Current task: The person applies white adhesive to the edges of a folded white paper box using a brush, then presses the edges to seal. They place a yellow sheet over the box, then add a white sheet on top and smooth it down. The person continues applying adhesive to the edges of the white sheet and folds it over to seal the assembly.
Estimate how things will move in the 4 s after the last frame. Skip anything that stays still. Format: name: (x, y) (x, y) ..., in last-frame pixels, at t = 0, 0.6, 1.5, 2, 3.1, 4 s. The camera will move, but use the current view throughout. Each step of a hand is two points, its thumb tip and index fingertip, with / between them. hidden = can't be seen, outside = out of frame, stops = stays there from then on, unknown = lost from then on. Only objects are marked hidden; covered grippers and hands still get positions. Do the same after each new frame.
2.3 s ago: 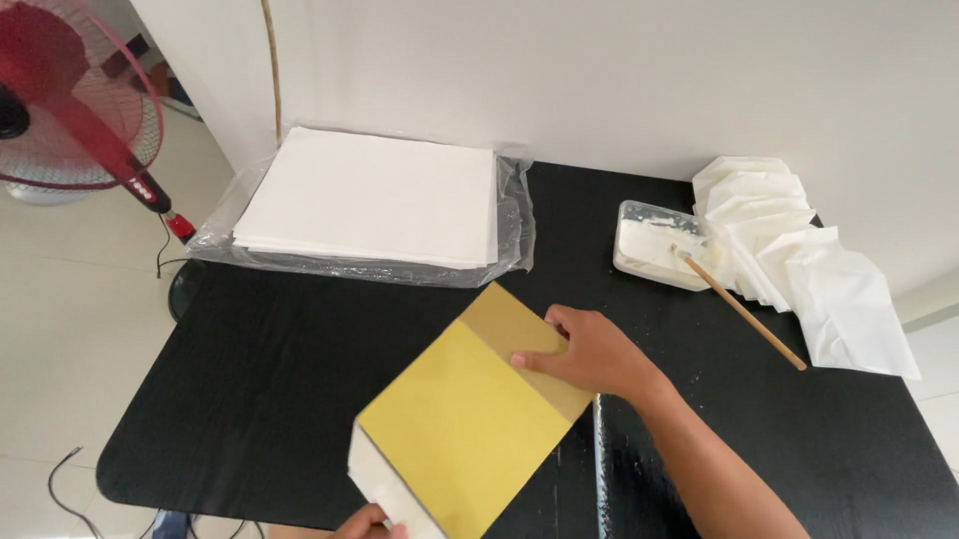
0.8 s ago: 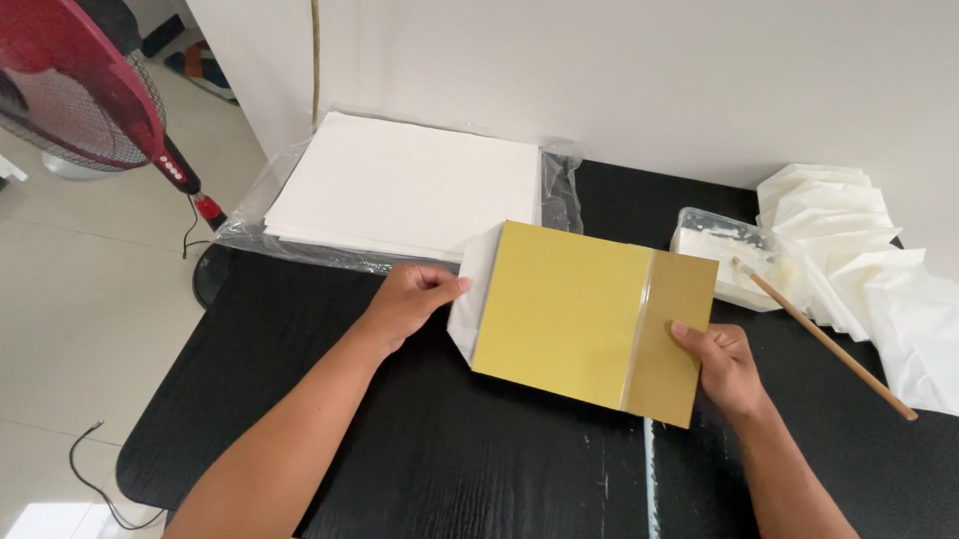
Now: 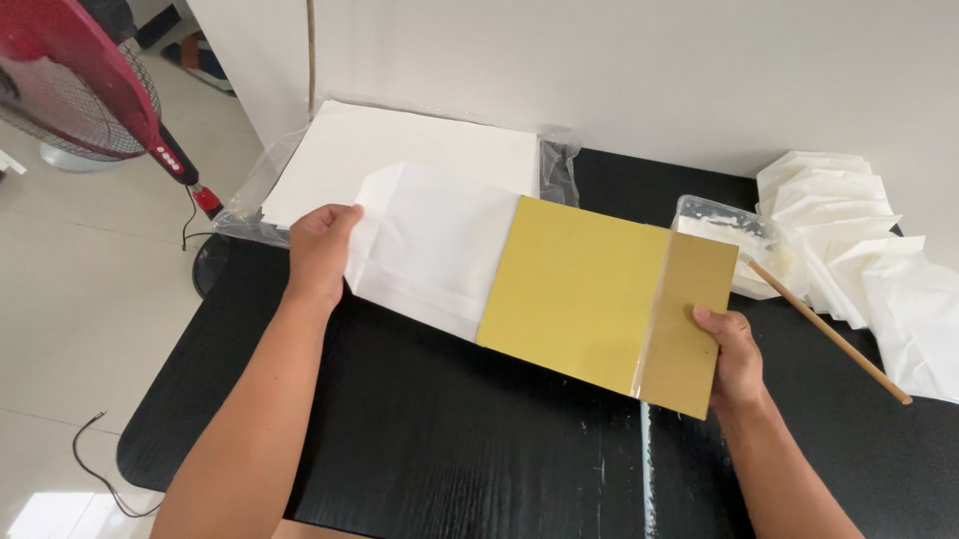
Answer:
yellow cardboard template: (592, 304) (504, 417) (422, 412) (422, 412) (466, 389) (511, 364)
folded white paper bag: (432, 250) (450, 215) (687, 232) outside (905, 314) (905, 314)
left hand: (359, 210)/(361, 218) (352, 187)/(363, 199) (432, 271)/(460, 268) (440, 288)/(450, 299) (473, 473)/(496, 363) (496, 466)/(543, 353)
right hand: (683, 300)/(676, 334) (654, 344)/(599, 327) (773, 316)/(843, 307) outside outside outside

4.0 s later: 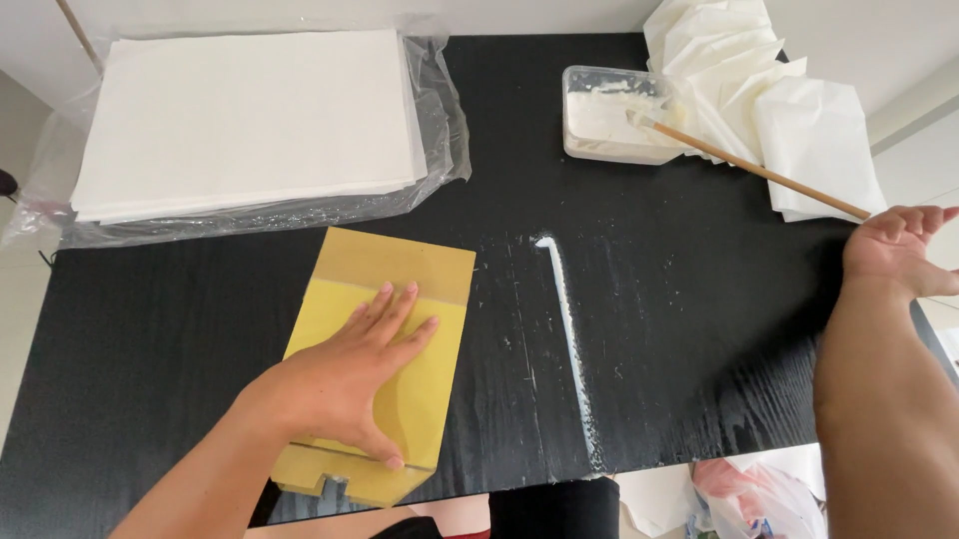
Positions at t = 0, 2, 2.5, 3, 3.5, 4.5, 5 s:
yellow cardboard template: (378, 362) (346, 332) (320, 419) (380, 410) (395, 408) (414, 332) (403, 328)
left hand: (403, 469)/(436, 320) (366, 377)/(415, 346) (292, 356)/(293, 334) (350, 490)/(379, 335) (349, 497)/(378, 321) (381, 349)/(343, 252) (368, 343)/(351, 271)
right hand: outside/(957, 210) (767, 236)/(794, 204) (429, 332)/(431, 337) (457, 360)/(500, 342) (442, 369)/(443, 323) (500, 276)/(525, 271) (478, 362)/(467, 253)

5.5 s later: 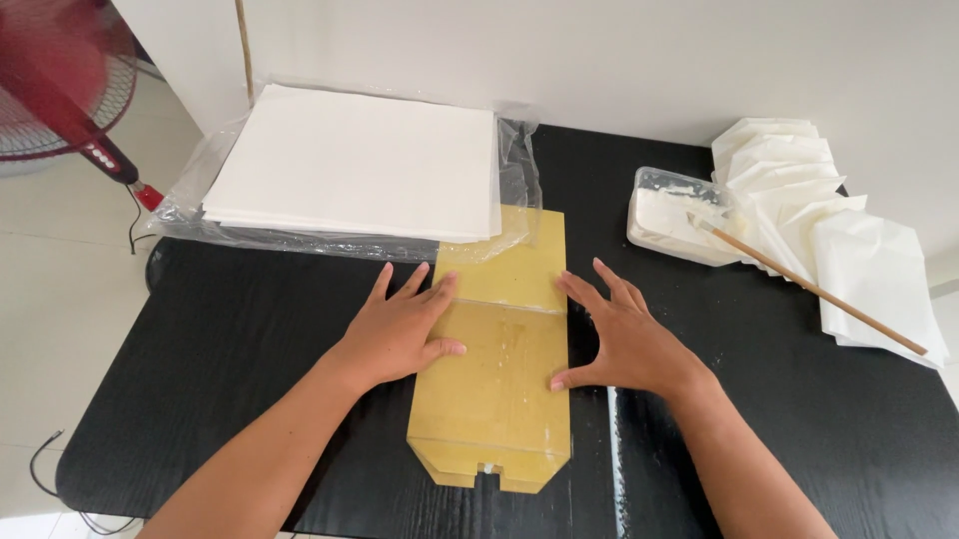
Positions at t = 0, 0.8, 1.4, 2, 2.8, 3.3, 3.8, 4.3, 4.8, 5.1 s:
yellow cardboard template: (494, 344) (493, 342) (499, 340) (499, 340) (499, 340) (524, 343) (551, 324) (514, 355) stops
white paper sheet: (360, 160) (360, 160) (360, 160) (359, 155) (376, 219) (335, 366) (374, 401) (425, 432) (436, 415) (438, 415)
left hand: (469, 348)/(454, 284) (468, 346)/(451, 284) (429, 228)/(428, 203) (440, 224)/(432, 196) (385, 289)/(361, 300) (306, 399)/(321, 376) (393, 459)/(377, 400) (421, 525)/(400, 387) (434, 507)/(415, 376) (437, 506)/(416, 374)
right hand: (546, 400)/(564, 282) (551, 398)/(574, 281) (547, 391)/(568, 276) (556, 382)/(568, 272) (562, 406)/(562, 298) (557, 442)/(594, 443) (635, 382)/(640, 391) (557, 470)/(591, 466) stops

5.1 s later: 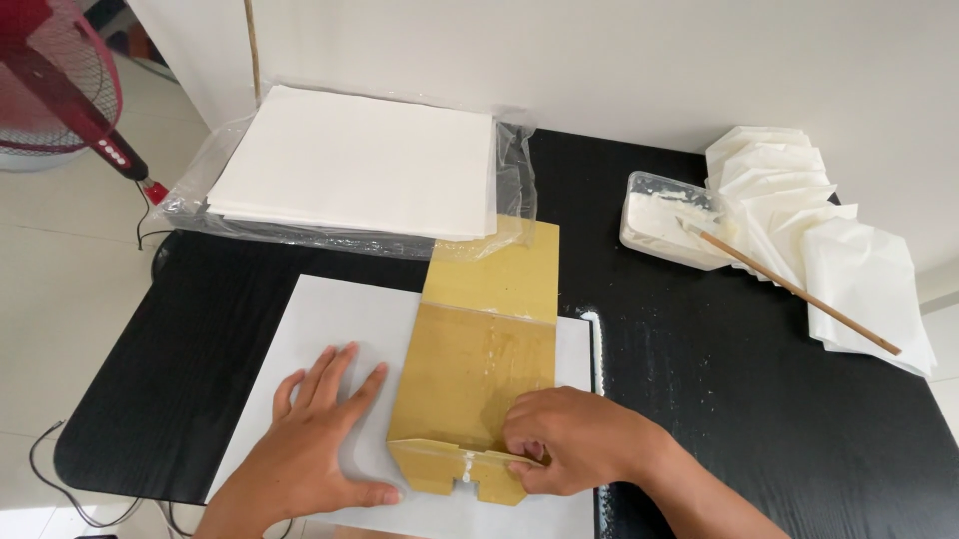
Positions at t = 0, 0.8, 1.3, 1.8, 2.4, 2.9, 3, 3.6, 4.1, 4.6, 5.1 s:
yellow cardboard template: (479, 353) (482, 353) (487, 353) (488, 352) (487, 352) (486, 352) (486, 352) (478, 348) (475, 347) (462, 359) (445, 350)
white paper sheet: (405, 410) (410, 410) (413, 409) (413, 409) (413, 409) (413, 409) (413, 409) (413, 409) (413, 409) (421, 405) (423, 387)
left hand: (400, 502)/(385, 369) (405, 503)/(386, 369) (406, 504)/(388, 371) (406, 502)/(388, 371) (406, 504)/(388, 370) (407, 502)/(389, 370) (408, 502)/(390, 369) (410, 505)/(391, 370) (407, 505)/(389, 370) (332, 517)/(331, 405) (306, 408)/(198, 348)
right hand: (518, 465)/(544, 462) (521, 467)/(546, 462) (532, 463)/(553, 458) (534, 460)/(551, 452) (532, 463)/(552, 459) (530, 461)/(550, 456) (528, 463)/(549, 458) (530, 457)/(549, 450) (510, 495)/(532, 455) (508, 500)/(516, 436) (498, 458)/(530, 356)

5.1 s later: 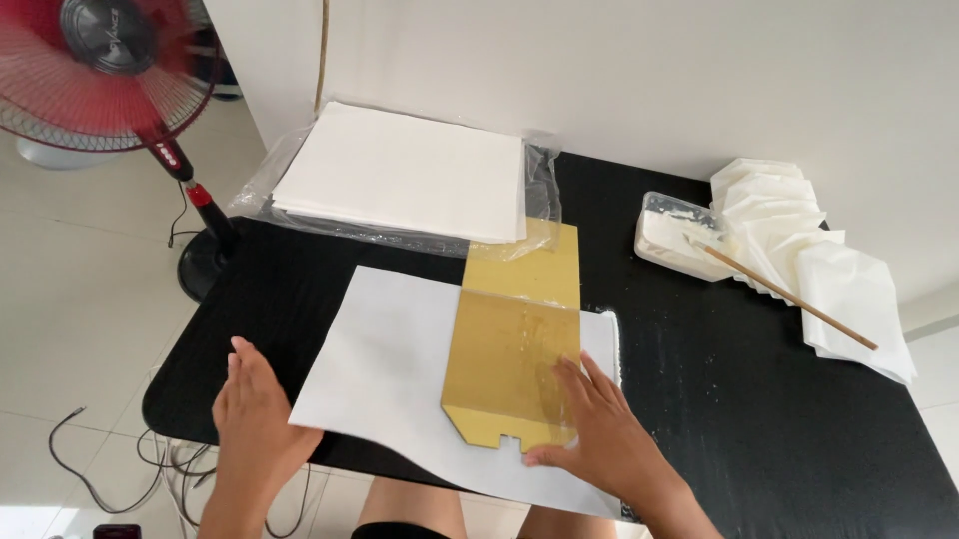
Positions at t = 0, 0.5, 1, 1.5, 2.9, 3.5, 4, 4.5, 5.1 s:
white paper sheet: (442, 389) (495, 398) (494, 398) (501, 404) (496, 395) (510, 394) (503, 384) stops
left hand: (333, 404)/(238, 341) (490, 390)/(471, 340) (504, 393)/(476, 335) (507, 404)/(483, 350) (511, 400)/(504, 330) (490, 457)/(488, 381) (514, 406)/(541, 321) (524, 402)/(544, 325) (526, 400)/(546, 323)
right hand: (515, 456)/(546, 363) (518, 465)/(565, 347) (530, 425)/(556, 363) (514, 400)/(538, 341) (522, 388)/(532, 324) (525, 395)/(547, 323) (564, 332)/(579, 296) (557, 327)/(570, 287) (580, 342)/(610, 302)

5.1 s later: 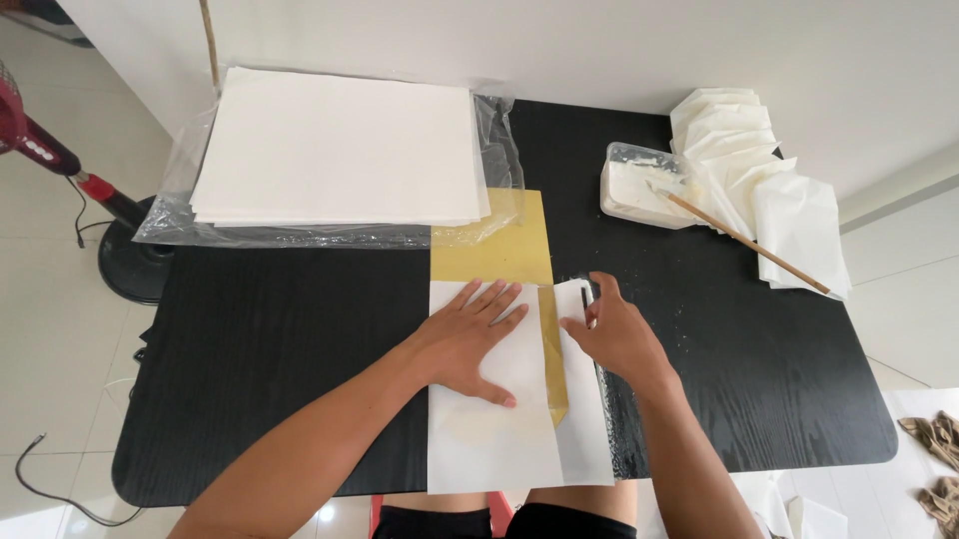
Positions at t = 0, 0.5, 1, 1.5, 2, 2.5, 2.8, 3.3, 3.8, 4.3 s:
white paper sheet: (496, 385) (500, 384) (498, 381) (496, 377) (491, 372) stops
left hand: (521, 409)/(528, 311) (526, 410)/(531, 310) (528, 409)/(538, 310) (524, 401)/(538, 319) (534, 421)/(533, 309) (540, 425)/(537, 306) (536, 425)/(553, 326) (546, 426)/(548, 326) (549, 422)/(539, 323) (551, 429)/(538, 305)
right hand: (567, 329)/(592, 277) (544, 318)/(559, 344) (531, 325)/(535, 342) (558, 384)/(552, 353) (542, 435)/(552, 372) (553, 427)/(552, 381) (545, 414)/(540, 372) (538, 411)/(543, 359) (559, 398)/(553, 354) (559, 456)/(558, 385)

